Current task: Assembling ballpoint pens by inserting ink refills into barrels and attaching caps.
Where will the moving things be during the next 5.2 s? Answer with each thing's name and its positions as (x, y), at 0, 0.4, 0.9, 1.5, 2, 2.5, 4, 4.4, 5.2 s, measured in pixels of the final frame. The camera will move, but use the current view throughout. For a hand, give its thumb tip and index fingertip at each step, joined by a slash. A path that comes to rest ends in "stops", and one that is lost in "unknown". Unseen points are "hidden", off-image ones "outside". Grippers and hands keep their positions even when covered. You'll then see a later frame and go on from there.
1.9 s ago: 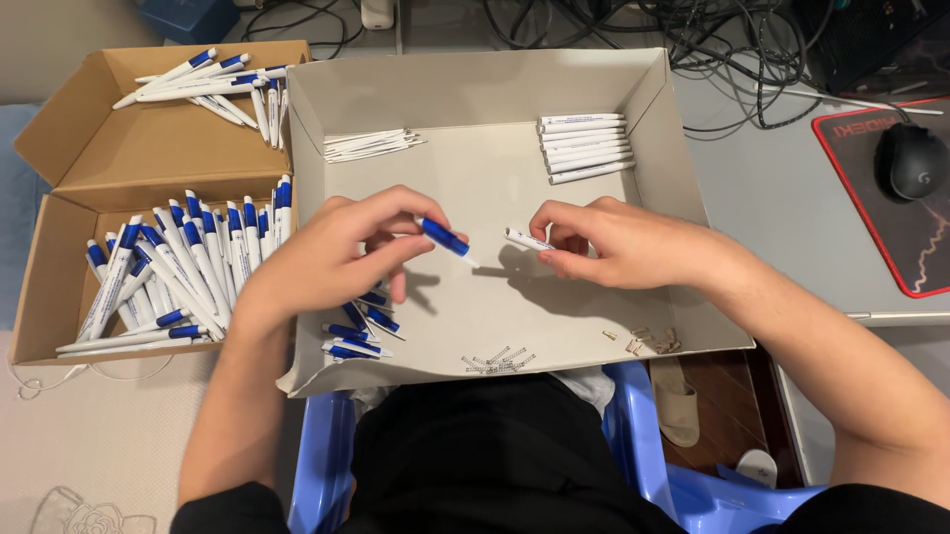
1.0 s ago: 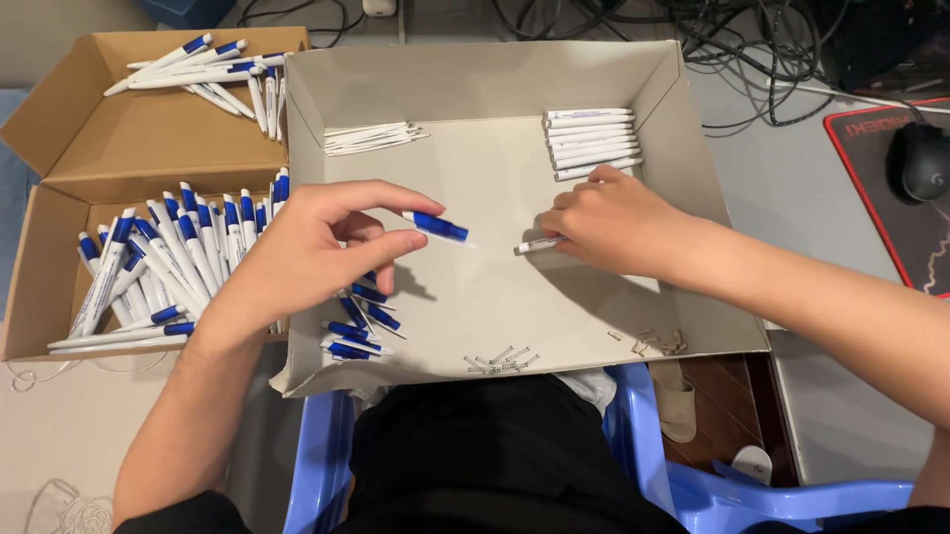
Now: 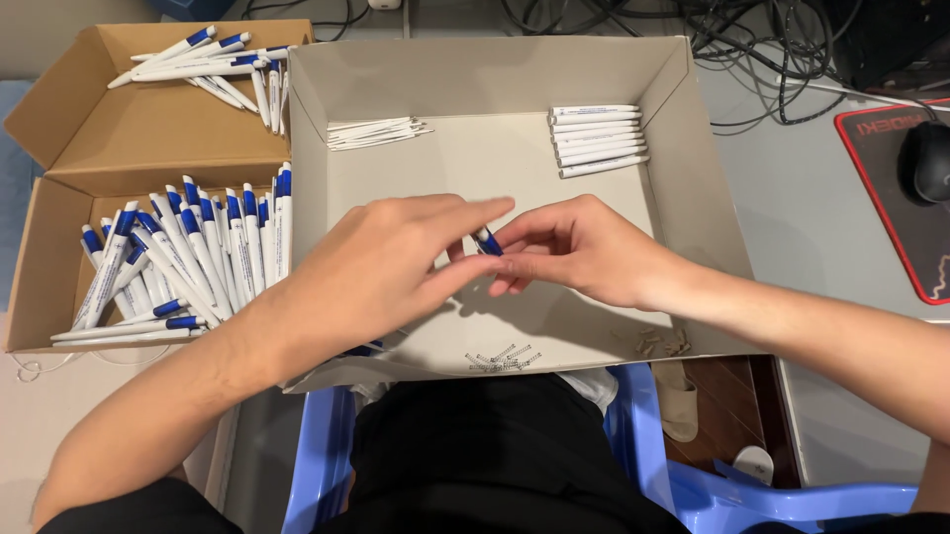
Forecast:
blue pen cap with white clip: (485, 242) (482, 255) (388, 282) hidden hidden hidden hidden hidden hidden
white pen barrel: (549, 250) (549, 250) (549, 250) (549, 250) (549, 250) (549, 250) (478, 159) (494, 159) (532, 144)
left hand: (496, 264)/(510, 207) (482, 259)/(482, 239) (372, 281)/(363, 285) (345, 300)/(347, 308) (364, 289)/(363, 291) (400, 284)/(390, 275) (465, 214)/(460, 229) (461, 216)/(436, 245) (422, 233)/(423, 256)
right hand: (502, 268)/(481, 261) (508, 273)/(483, 259) (537, 283)/(539, 283) (519, 330)/(515, 329) (546, 301)/(539, 305) (647, 320)/(649, 319) (526, 171)/(525, 179) (536, 179)/(531, 174) (577, 157)/(569, 147)

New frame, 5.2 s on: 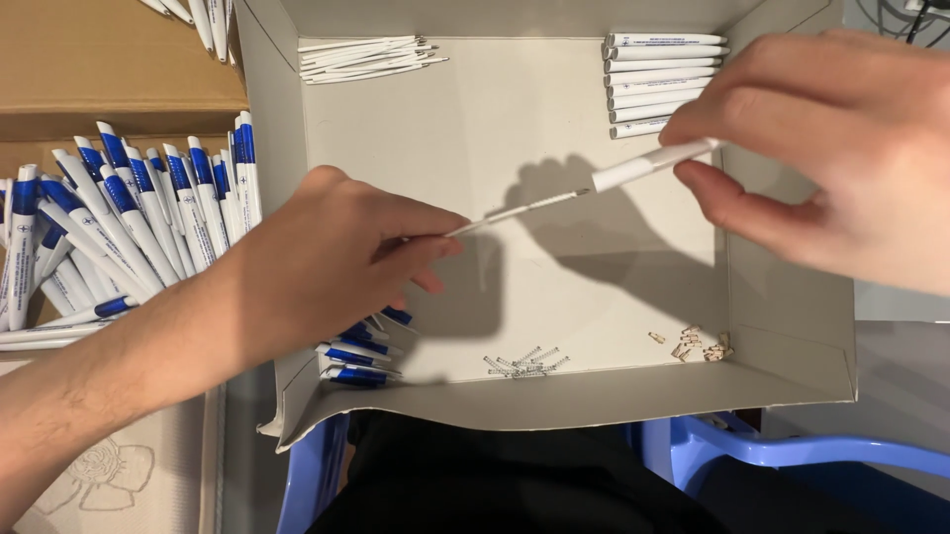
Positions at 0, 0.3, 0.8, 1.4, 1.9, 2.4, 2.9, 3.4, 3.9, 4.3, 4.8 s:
white pen barrel: (653, 162) (682, 76) (668, 45) hidden hidden hidden hidden hidden hidden hidden hidden
thin white ink refill: (508, 214) (476, 188) (464, 176) (482, 185) (493, 209) (515, 271) (535, 269) (562, 284) (551, 308) (536, 334) (442, 135)
small metal spring: (554, 200) (526, 173) (520, 165) (553, 189) (560, 223) (581, 296) (618, 310) (604, 334) (591, 358) (580, 378) (551, 370)
left hand: (444, 243)/(444, 273) (421, 225)/(431, 254) (399, 216)/(407, 197) (431, 211)/(423, 199) (440, 228)/(434, 223) (452, 295)/(454, 331) (474, 290)/(488, 259) (538, 298)/(556, 307) (555, 336)/(515, 394) (533, 364)/(523, 394) (426, 146)/(422, 163)
right hand: (684, 151)/(674, 134) (696, 80)/(688, 67) (704, 28)/(723, 53) (590, 169)/(554, 208) (580, 214)/(554, 248) (642, 261)/(616, 279) (623, 307)/(633, 295) (583, 298)/(602, 351) (629, 293)/(613, 323) (641, 364)/(597, 330) (621, 298)/(631, 297)

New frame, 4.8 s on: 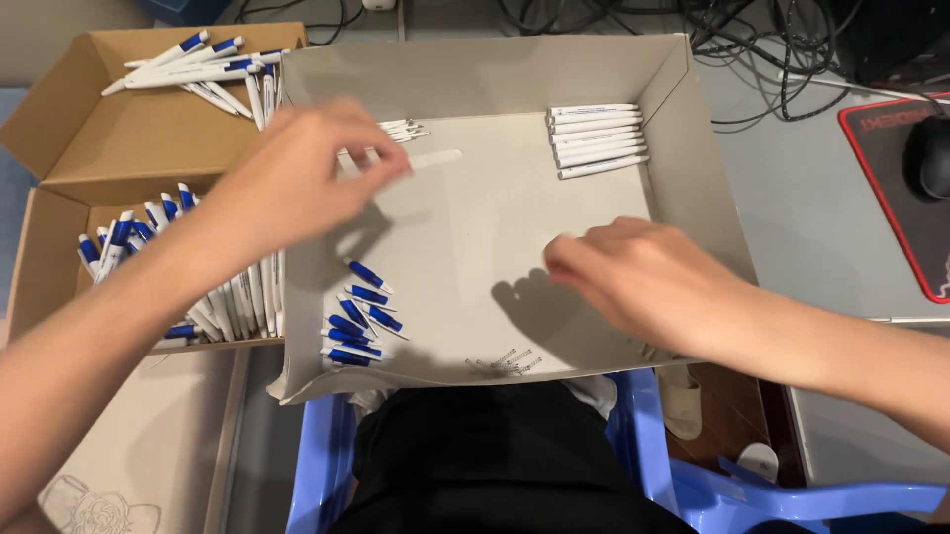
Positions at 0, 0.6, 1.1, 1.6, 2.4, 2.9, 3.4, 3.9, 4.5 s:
thin white ink refill: (416, 160) (386, 134) (377, 139) (377, 139) hidden hidden hidden hidden hidden
small metal spring: (506, 329) (507, 357) (509, 359) (511, 361) hidden hidden hidden hidden hidden
blue pen cap with white clip: hidden hidden hidden hidden (349, 157) (453, 249) (445, 249) (454, 243) (453, 245)
white pen barrel: hidden hidden hidden hidden (454, 175) (528, 237) (519, 236) (523, 228) (525, 237)
left hand: (403, 165)/(403, 181) (338, 128)/(343, 129) (291, 68)/(287, 72) (252, 207)/(236, 200) (387, 177)/(354, 133) (454, 260)/(465, 238) (443, 266)/(458, 239) (451, 258)/(467, 237) (453, 258)/(468, 247)
right hand: (560, 275)/(566, 271) (516, 338)/(527, 347) (516, 354)/(516, 361) (527, 291)/(517, 293) (572, 156)/(531, 160) (542, 240)/(530, 238) (550, 228)/(552, 249) (547, 220)/(547, 238) (546, 237)/(548, 254)

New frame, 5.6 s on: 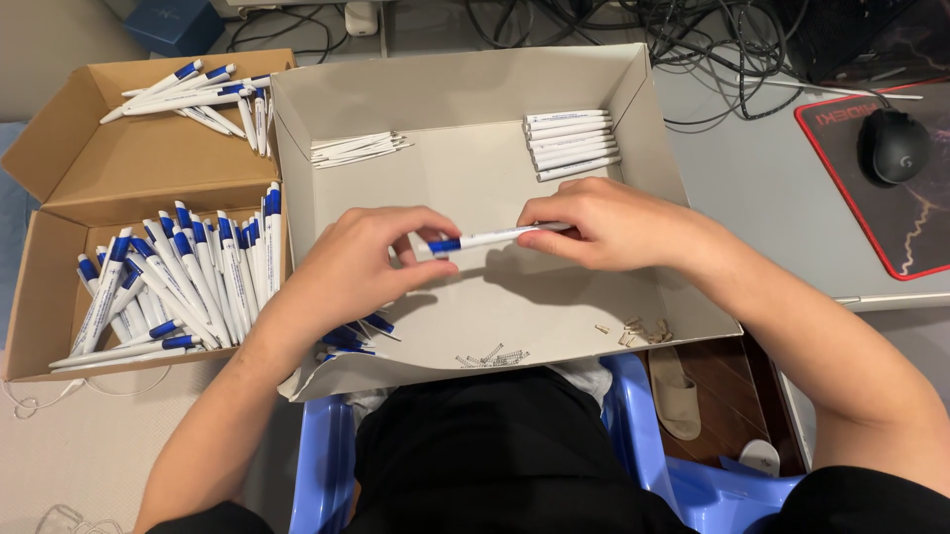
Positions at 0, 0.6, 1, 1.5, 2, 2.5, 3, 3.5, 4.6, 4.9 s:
left hand: (451, 272)/(459, 237) (442, 269)/(455, 256) (442, 267)/(453, 257) (444, 269)/(454, 257) (442, 269)/(453, 256) (443, 271)/(454, 258) stops
right hand: (528, 235)/(534, 248) (526, 228)/(554, 251) (529, 244)/(537, 241) (529, 241)/(540, 243) (531, 242)/(540, 243) (529, 246)/(542, 251) (530, 244)/(540, 246) (530, 247)/(542, 253) stops

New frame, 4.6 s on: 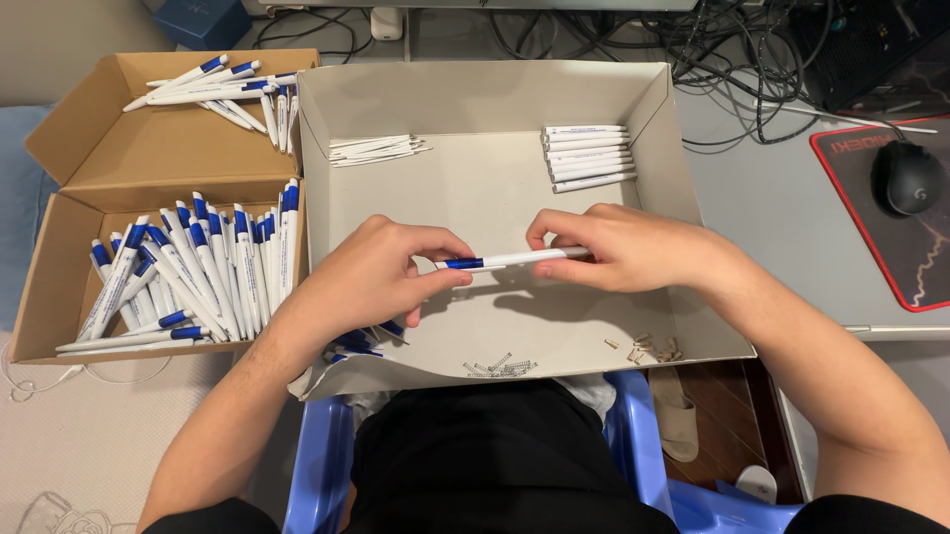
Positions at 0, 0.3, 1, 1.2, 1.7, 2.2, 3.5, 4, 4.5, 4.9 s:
blue pen cap with white clip: (462, 264) (463, 265) (464, 269) (465, 267) (466, 261) (442, 239) (457, 240) (479, 252) (486, 260) (486, 269)
left hand: (458, 280)/(470, 270) (459, 281)/(471, 271) (463, 284)/(474, 272) (464, 282)/(472, 271) (461, 275)/(474, 269) (440, 257)/(454, 237) (445, 258)/(456, 239) (457, 256)/(477, 239) (418, 241)/(440, 264) (440, 254)/(443, 281)
right hand: (543, 260)/(548, 260) (544, 256)/(550, 266) (541, 255)/(536, 274) (544, 256)/(550, 276) (543, 259)/(539, 258) (547, 253)/(541, 250) (523, 221)/(505, 244) (495, 262)/(475, 270) (499, 277)/(488, 274) (493, 280)/(476, 278)

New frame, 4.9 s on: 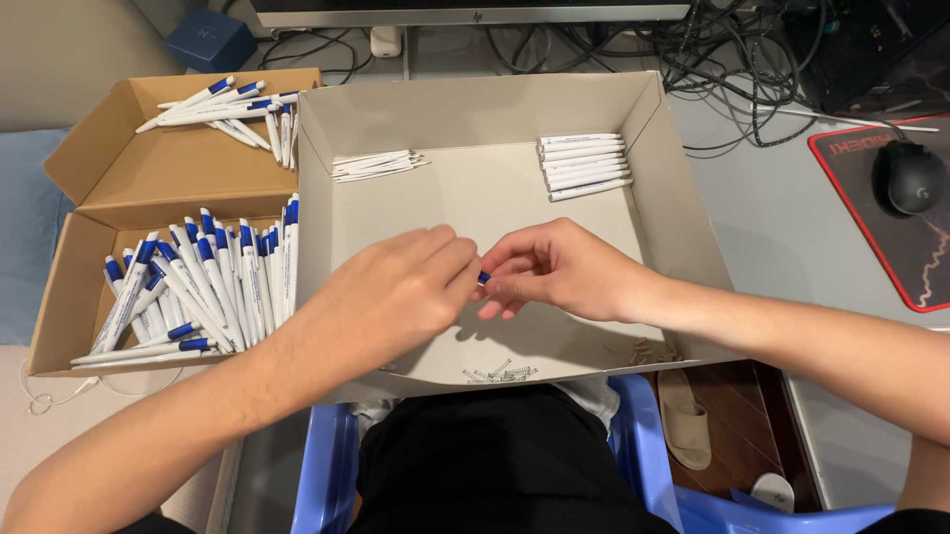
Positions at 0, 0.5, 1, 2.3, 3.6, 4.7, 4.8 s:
blue pen cap with white clip: (482, 277) (479, 275) (400, 264) hidden hidden hidden hidden
white pen barrel: (535, 260) (535, 260) (535, 260) (535, 260) (538, 258) (494, 262) (492, 262)
thin white ink refill: hidden hidden hidden (503, 265) (503, 258) (461, 277) (462, 279)
left hand: (437, 264)/(439, 290) (403, 276)/(443, 273) (391, 269)/(369, 270) (382, 312)/(384, 298) (414, 284)/(415, 275) (439, 293)/(449, 286) (432, 297)/(446, 290)
right hand: (489, 289)/(473, 287) (492, 283)/(493, 298) (520, 265)/(503, 268) (652, 339)/(651, 339) (552, 259)/(546, 247) (543, 251)/(525, 245) (544, 250)/(526, 242)

